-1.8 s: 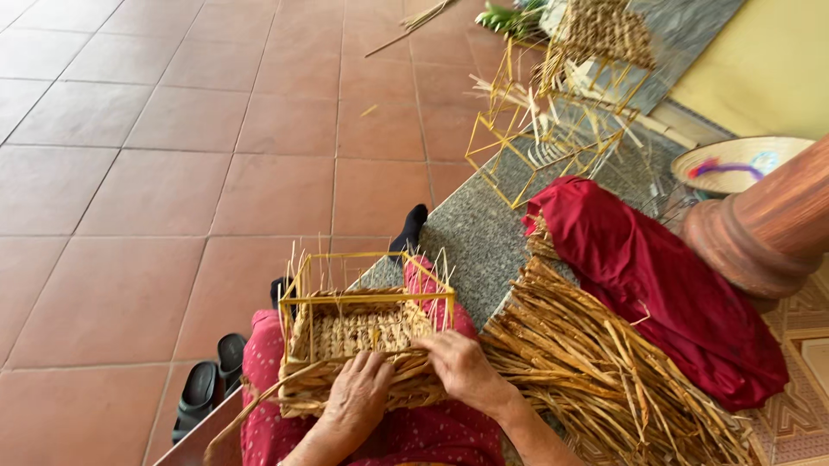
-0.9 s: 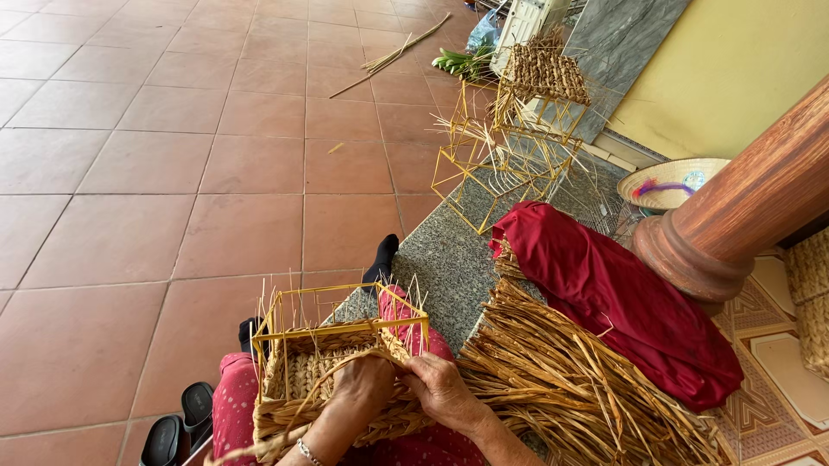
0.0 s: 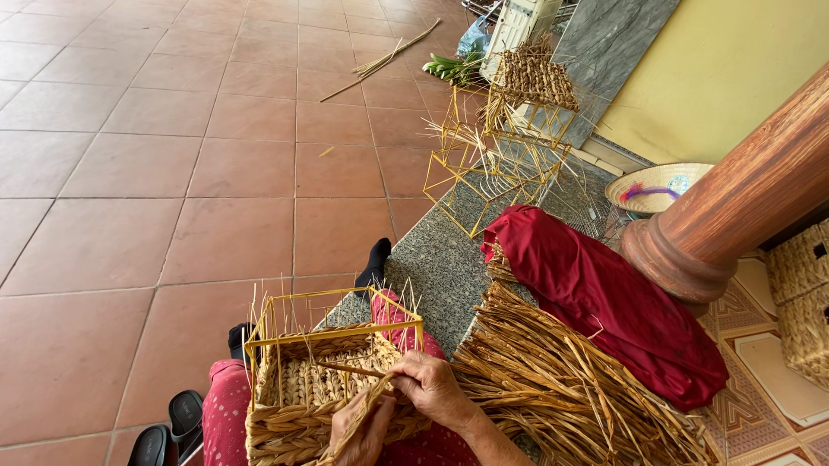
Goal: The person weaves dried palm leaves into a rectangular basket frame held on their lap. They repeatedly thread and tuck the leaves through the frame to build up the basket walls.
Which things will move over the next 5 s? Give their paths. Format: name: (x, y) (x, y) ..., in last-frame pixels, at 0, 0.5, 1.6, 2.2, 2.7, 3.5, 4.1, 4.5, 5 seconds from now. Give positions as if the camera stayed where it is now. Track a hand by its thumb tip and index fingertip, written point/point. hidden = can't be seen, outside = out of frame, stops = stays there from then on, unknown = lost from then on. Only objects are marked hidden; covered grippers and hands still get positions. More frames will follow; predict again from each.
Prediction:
woven basket with yellow frame: (332, 375) (333, 378) (336, 354) (332, 371) (341, 367) (324, 363) (344, 340) (330, 351) (327, 357)
dried palm leaf strand: (356, 421) (317, 407) (279, 454) (286, 462) (312, 442) (312, 442) (312, 442) (312, 442) (264, 430)
dried palm leaf strand: hidden hidden hidden hidden hidden hidden (445, 399) (250, 465) (273, 398)
left hand: (389, 403)/(389, 390) (404, 420)/(402, 413) (361, 406)/(364, 386) (338, 424)/(328, 423) (269, 410)/(248, 423) (238, 401)/(224, 420) (347, 424)/(342, 393) (136, 403)/(143, 397) (371, 382)/(364, 377)
right hand: (390, 381)/(387, 371) (387, 384)/(390, 380) (384, 365)/(401, 369) (379, 375)/(388, 374) (450, 349)/(449, 347) (507, 351)/(508, 344) (454, 412)/(458, 409) (395, 381)/(398, 364) (385, 385)/(389, 382)

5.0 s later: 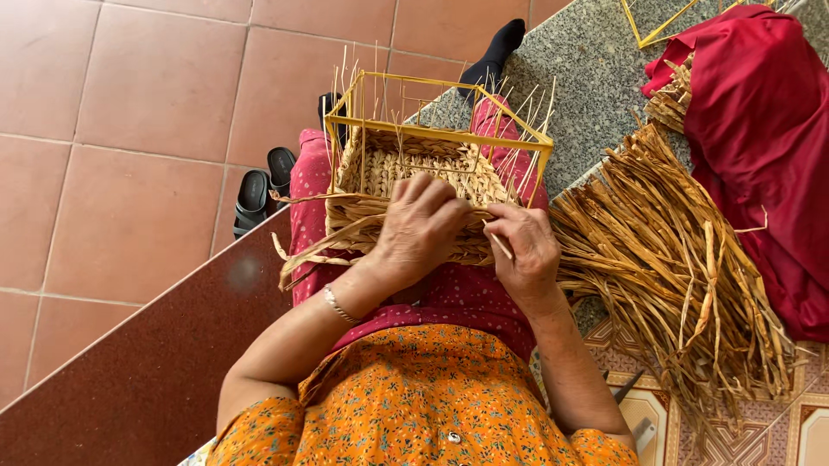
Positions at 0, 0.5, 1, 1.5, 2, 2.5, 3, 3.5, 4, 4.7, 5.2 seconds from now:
woven basket with yellow frame: (427, 175) (427, 181) (433, 193) (424, 204) (427, 207) (428, 209) (433, 213) (440, 210) (435, 210) stops
dried palm leaf strand: (350, 229) (351, 244) (312, 230) (376, 189) (381, 234) (363, 213) (409, 314) (399, 318) (405, 308) stops
dried palm leaf strand: (363, 203) (365, 206) (420, 228) (368, 243) (407, 292) (399, 328) (396, 319) (385, 330) (386, 319) stops
left hand: (473, 218)/(466, 210) (447, 244)/(455, 228) (395, 226)/(400, 212) (435, 235)/(429, 232) (457, 222)/(450, 221) (448, 253)/(452, 259) (401, 241)/(413, 228) (360, 244)/(342, 242) (350, 232)/(327, 243) (343, 228)/(324, 239) (346, 235)/(316, 236)
right hand: (484, 224)/(491, 223) (488, 208)/(499, 196) (467, 241)/(465, 223) (477, 239)/(473, 232) (478, 239)/(476, 230) (466, 226)/(468, 222) (459, 236)/(467, 237) (459, 221)/(470, 214) (593, 238)/(616, 217) (581, 251)/(587, 246) (590, 246)/(587, 235)

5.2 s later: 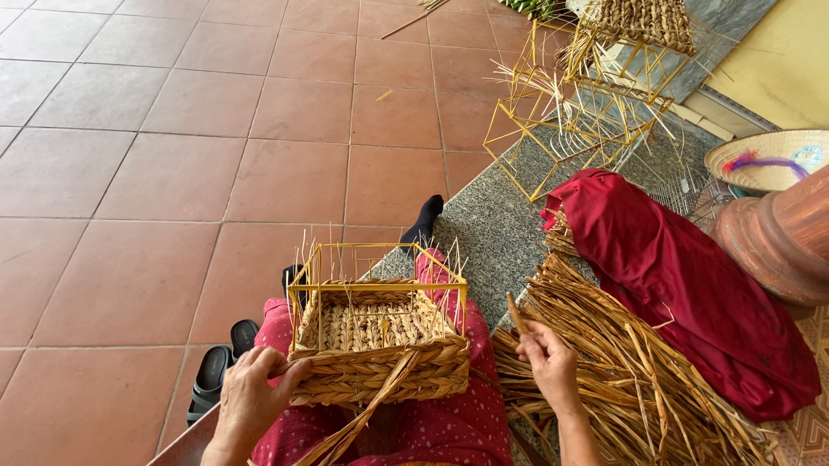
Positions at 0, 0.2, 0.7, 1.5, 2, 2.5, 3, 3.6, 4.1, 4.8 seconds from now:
woven basket with yellow frame: (377, 326) (381, 318) (381, 318) (376, 303) (367, 300) (367, 299) (368, 293) (372, 299) (377, 316) (369, 301)
broad dried palm leaf strand: (528, 339) (490, 368) (350, 381) (276, 363) (301, 355) (305, 358) (296, 362) (305, 372) (303, 386) (314, 382)
left hand: (307, 366)/(279, 372) (318, 366)/(304, 341) (249, 342)/(285, 339) (361, 340)/(356, 323) (380, 336)/(374, 330) (392, 342)/(396, 330) (353, 360)/(353, 355) (381, 333)/(377, 321) (379, 332)/(392, 316) (367, 345)/(371, 326)
right hand: (526, 341)/(521, 332) (493, 369)/(487, 369) (416, 409)/(411, 390) (425, 330)/(429, 307) (405, 337)/(405, 331) (407, 325)/(410, 322) (398, 334)/(386, 321) (399, 323)/(399, 316) (372, 345)/(388, 342) (418, 352)/(420, 340)

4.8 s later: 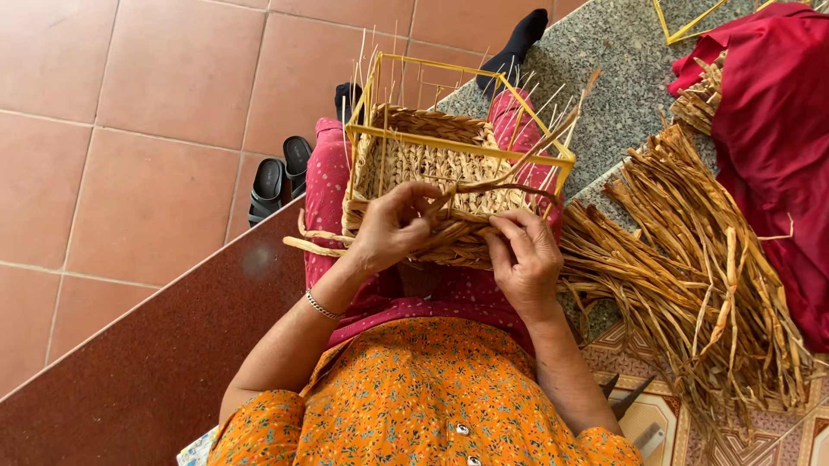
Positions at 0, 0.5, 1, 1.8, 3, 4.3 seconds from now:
woven basket with yellow frame: (447, 168) (446, 167) (440, 165) (439, 170) (457, 170) (458, 156)
broad dried palm leaf strand: (369, 246) (368, 246) (364, 245) (364, 243) (371, 244) (363, 224)
left hand: (432, 217)/(439, 196) (417, 200)/(419, 202) (412, 209)/(416, 208) (376, 202)/(382, 208) (437, 203)/(433, 194) (395, 240)/(399, 224)
right hand: (489, 237)/(496, 225) (484, 234)/(492, 223) (455, 242)/(462, 239) (470, 223)/(480, 226) (472, 213)/(472, 187) (456, 234)/(444, 201)

